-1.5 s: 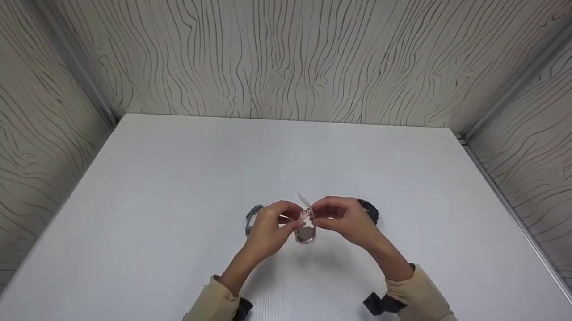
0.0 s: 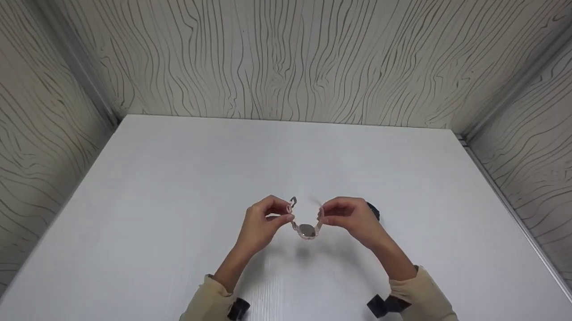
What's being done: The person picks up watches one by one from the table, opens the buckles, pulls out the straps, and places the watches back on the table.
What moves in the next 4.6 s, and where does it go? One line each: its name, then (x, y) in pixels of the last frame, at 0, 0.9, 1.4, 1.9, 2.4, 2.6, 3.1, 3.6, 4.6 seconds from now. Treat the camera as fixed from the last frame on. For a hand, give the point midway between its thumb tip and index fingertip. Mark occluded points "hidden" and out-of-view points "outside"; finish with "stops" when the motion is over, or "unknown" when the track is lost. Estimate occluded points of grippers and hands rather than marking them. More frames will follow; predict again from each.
pink strap wristwatch: (307, 230) (302, 228) (299, 225) (297, 218) stops
left hand: (299, 220) (293, 214) (289, 210) (284, 209) (275, 205) (267, 204) (249, 211) (244, 221) (252, 229)
right hand: (327, 224) (322, 220) (323, 216) (323, 214) (324, 214) (325, 213) (322, 207) (298, 218) (279, 235)

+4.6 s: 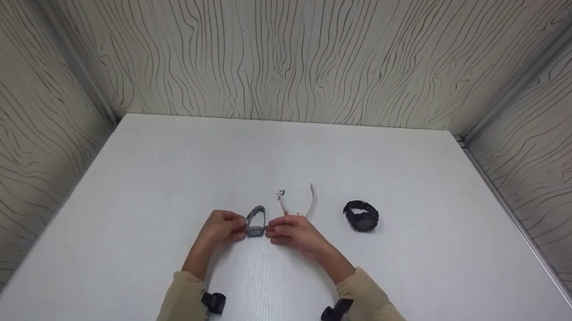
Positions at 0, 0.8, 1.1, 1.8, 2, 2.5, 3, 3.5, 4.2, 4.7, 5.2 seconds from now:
blue-gray strap wristwatch: (256, 222) (257, 223) (260, 220) (286, 213) (292, 214) (300, 222) (301, 222) (301, 221) (304, 210) stops
left hand: (252, 228) (257, 233) (259, 230) (282, 224) (289, 225) (297, 230) (298, 231) (299, 230) (303, 219) (307, 216) (307, 216)
right hand: (279, 235) (279, 236) (282, 232) (299, 222) (305, 223) (311, 228) (313, 226) (314, 225) (317, 215) stops

